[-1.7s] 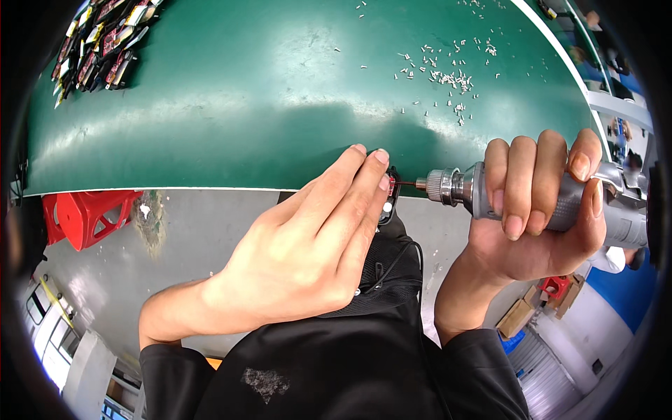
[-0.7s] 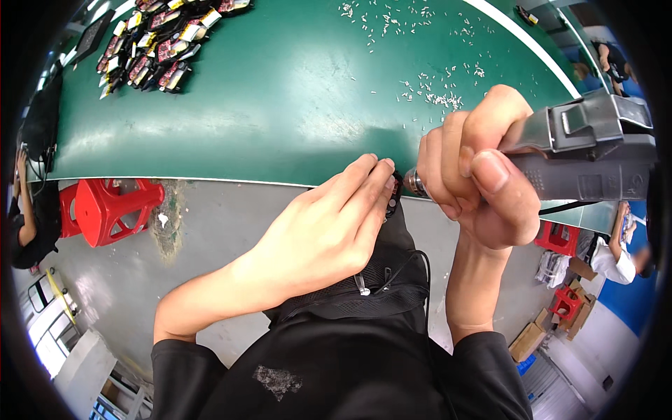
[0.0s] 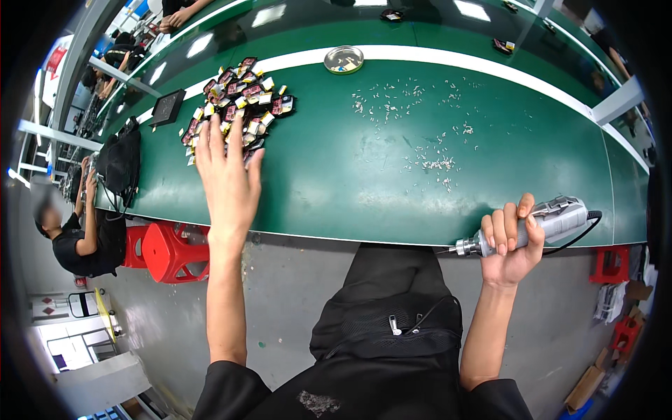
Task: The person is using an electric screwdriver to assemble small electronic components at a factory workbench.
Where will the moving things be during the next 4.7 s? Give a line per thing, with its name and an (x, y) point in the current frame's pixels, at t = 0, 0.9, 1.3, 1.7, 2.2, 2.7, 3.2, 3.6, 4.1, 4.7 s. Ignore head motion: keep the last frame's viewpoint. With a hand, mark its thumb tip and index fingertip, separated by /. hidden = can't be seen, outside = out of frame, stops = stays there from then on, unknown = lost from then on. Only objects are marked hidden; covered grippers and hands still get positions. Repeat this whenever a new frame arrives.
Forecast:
gray electric screwdriver: (525, 229) (530, 238) (530, 237) (532, 240) (533, 263) (526, 276) (532, 273) (547, 265) (543, 269) (539, 273)
small black electronic module with red board: (327, 217) (206, 178) stops
tiny silver screw: hidden hidden hidden hidden hidden (428, 277) (437, 274) (457, 266) (452, 269) (450, 273)
left hand: (253, 150)/(248, 119) (351, 173)/(367, 159) (361, 175)/(372, 165) (358, 170)/(359, 168) (404, 257)/(411, 270) (422, 271)/(431, 286) (435, 270)/(438, 275) (435, 262)/(436, 249) (445, 267)/(450, 266) (445, 269)/(451, 275)
right hand: (532, 215)/(524, 213) (526, 228)/(519, 226) (527, 227)/(520, 227) (528, 229)/(522, 227) (556, 243)/(549, 242) (566, 262)/(560, 255) (568, 255)/(562, 250) (578, 250)/(573, 245) (578, 258)/(573, 251) (575, 262)/(570, 254)

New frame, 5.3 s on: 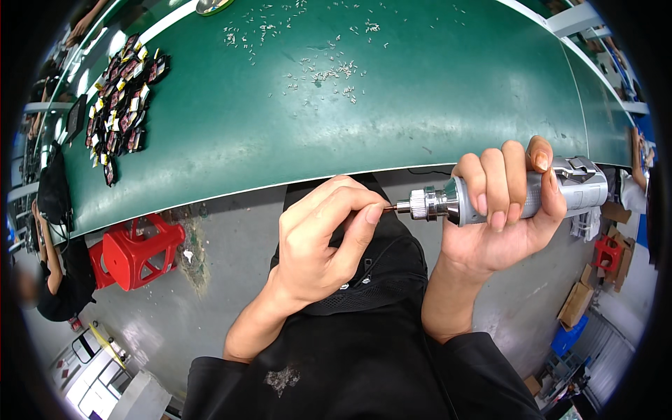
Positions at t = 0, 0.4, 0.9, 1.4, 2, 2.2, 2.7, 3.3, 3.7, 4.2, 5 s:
gray electric screwdriver: (509, 195) (507, 158) (493, 148) (496, 153) (479, 143) (450, 162) (369, 195) (402, 174) (358, 208) (397, 180) (339, 114)
small black electronic module with red board: outside outside outside outside (260, 156) (266, 163) (295, 166) (297, 182) (298, 174) (298, 182) (311, 183)
tiny silver screw: (383, 208) (375, 195) (365, 181) (361, 179) (357, 177) (317, 216) hidden hidden hidden hidden hidden
left hand: (378, 205)/(377, 200) (289, 30)/(288, 32) outside outside (266, 181)/(263, 142) (270, 168)/(267, 145) (286, 197)/(291, 161) (282, 199)/(285, 177) (283, 197)/(279, 168) (278, 211)/(286, 172) (280, 213)/(289, 175)
right hand: (554, 173)/(550, 165) (509, 135)/(499, 134) (486, 134)/(477, 133) (490, 137)/(481, 140) (491, 118)/(482, 114) (449, 139)/(438, 139) (325, 189)/(323, 184) (387, 164)/(379, 155) (326, 204)/(325, 197) (424, 164)/(399, 157) (365, 57)/(338, 80)

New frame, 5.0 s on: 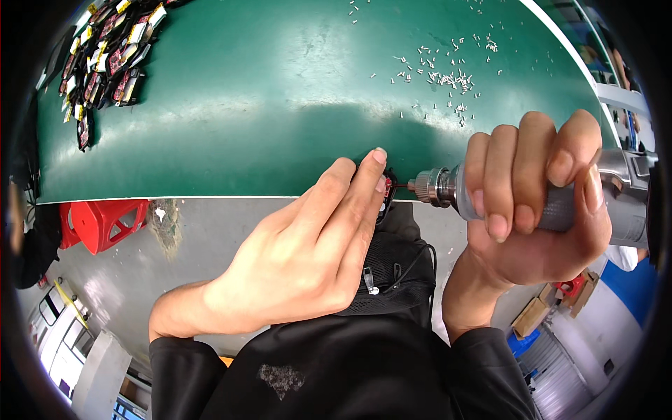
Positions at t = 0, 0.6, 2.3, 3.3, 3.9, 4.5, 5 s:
gray electric screwdriver: (546, 197) (591, 210) (547, 208) (568, 265) (557, 277) (553, 267) (534, 207)
tiny silver screw: hidden hidden hidden (455, 276) (429, 262) (435, 250) (408, 217)
left hand: (337, 220)/(367, 181) (337, 217)/(378, 180) outside (417, 234)/(419, 236) (425, 257)/(431, 263) (431, 245)/(426, 235) unknown
right hand: (601, 179)/(569, 171) (558, 232)/(532, 195) (545, 194)/(538, 192) (595, 252)/(594, 250) (600, 273)/(596, 265) (595, 260)/(593, 256) (551, 187)/(541, 185)

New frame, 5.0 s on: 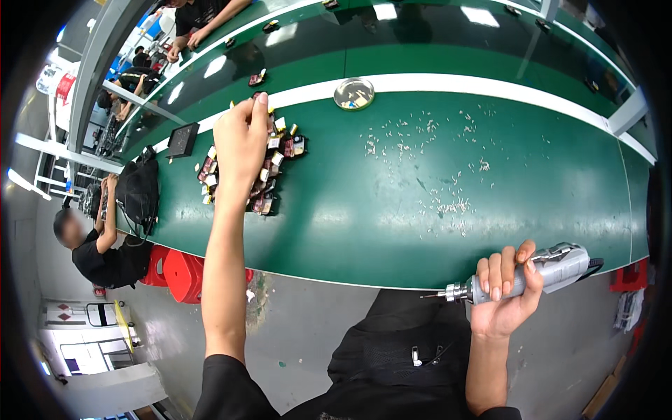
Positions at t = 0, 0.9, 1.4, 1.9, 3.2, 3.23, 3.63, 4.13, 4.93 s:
gray electric screwdriver: (520, 278) (517, 270) (491, 298) (469, 306) (501, 269) (499, 268) (472, 258) (488, 251) (491, 268)
small black electronic module with red board: (257, 78) (352, 172) (397, 261) (418, 279) (420, 279) (419, 279) (416, 277) (421, 285) (421, 287)
tiny silver screw: (422, 297) (421, 298) (391, 327) hidden hidden hidden hidden hidden hidden
left hand: (268, 105)/(264, 122) (336, 181)/(356, 143) (381, 269)/(398, 247) (399, 286)/(413, 266) (402, 299)/(414, 276) (402, 299)/(414, 276) (404, 297)/(415, 275) (407, 299)/(421, 275) (408, 294)/(413, 276)
right hand: (533, 259)/(524, 260) (522, 262)/(514, 259) (490, 286)/(483, 286) (445, 298)/(440, 293) (542, 249)/(509, 246) (540, 248)/(506, 246) (489, 247)/(476, 254) (460, 253)/(462, 255) (442, 262)/(445, 267)

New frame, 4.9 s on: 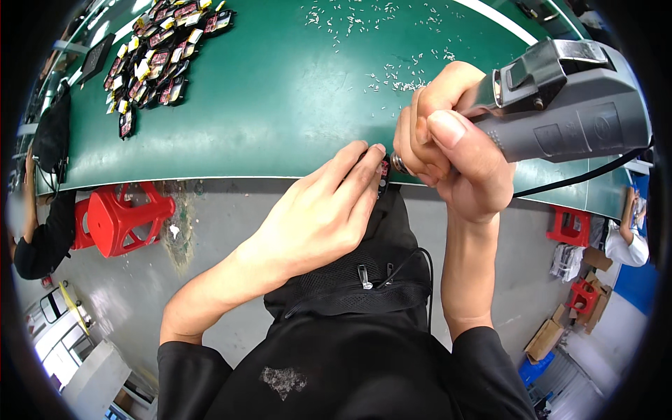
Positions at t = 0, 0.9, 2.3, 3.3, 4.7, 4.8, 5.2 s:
gray electric screwdriver: (509, 128) (520, 180) (533, 186) (547, 230) (544, 178) (543, 179) (549, 186)
small black electronic module with red board: hidden outside outside outside outside outside (547, 105)
tiny silver screw: hidden hidden hidden (417, 221) (473, 166) (474, 168) (483, 187)
left hand: (359, 192)/(366, 166) (150, 71)/(149, 40) (363, 141)/(362, 158) (414, 214)/(407, 226) outside outside (481, 108)/(511, 92)
right hand: (439, 113)/(436, 128) (532, 165)/(521, 159) (538, 176)/(531, 170) (581, 222)/(576, 208) (547, 169)/(541, 165) (547, 170)/(541, 167) (553, 178)/(547, 174)

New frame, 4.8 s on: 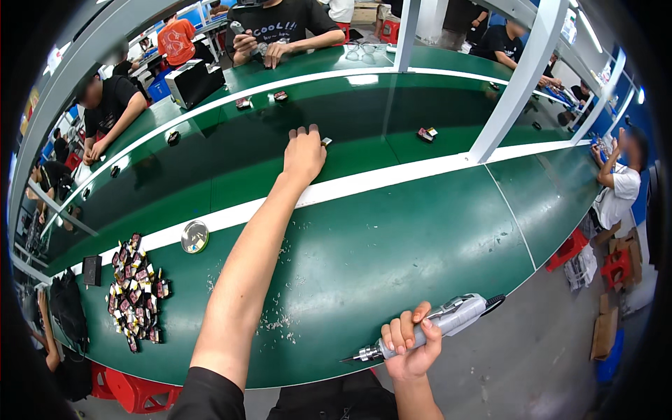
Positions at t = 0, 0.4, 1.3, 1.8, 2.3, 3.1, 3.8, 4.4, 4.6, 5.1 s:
gray electric screwdriver: (425, 329) (434, 332) (400, 393) (402, 387) (406, 382) (411, 349) (407, 357) (423, 346) (406, 349) (409, 350)
small black electronic module with red board: (324, 143) (363, 304) (361, 359) (365, 359) (364, 359) (377, 362) (367, 359) (135, 331) hidden hidden
tiny silver screw: (342, 360) (351, 372) hidden hidden hidden hidden hidden hidden hidden hidden
left hand: (322, 147)/(313, 132) (344, 306)/(361, 281) (344, 366)/(355, 353) (348, 370)/(357, 355) (344, 377)/(353, 356) (341, 381)/(353, 359) (344, 374)/(355, 355) (153, 313)/(141, 297) (139, 300)/(125, 285) (210, 287)/(208, 277)
right hand: (429, 318)/(421, 320) (437, 321)/(427, 323) (387, 389)/(384, 385) (385, 382)/(377, 378) (395, 383)/(390, 377) (440, 339)/(417, 338) (392, 352)/(389, 352) (432, 334)/(425, 331) (408, 338)/(402, 337) (404, 342)/(396, 342)

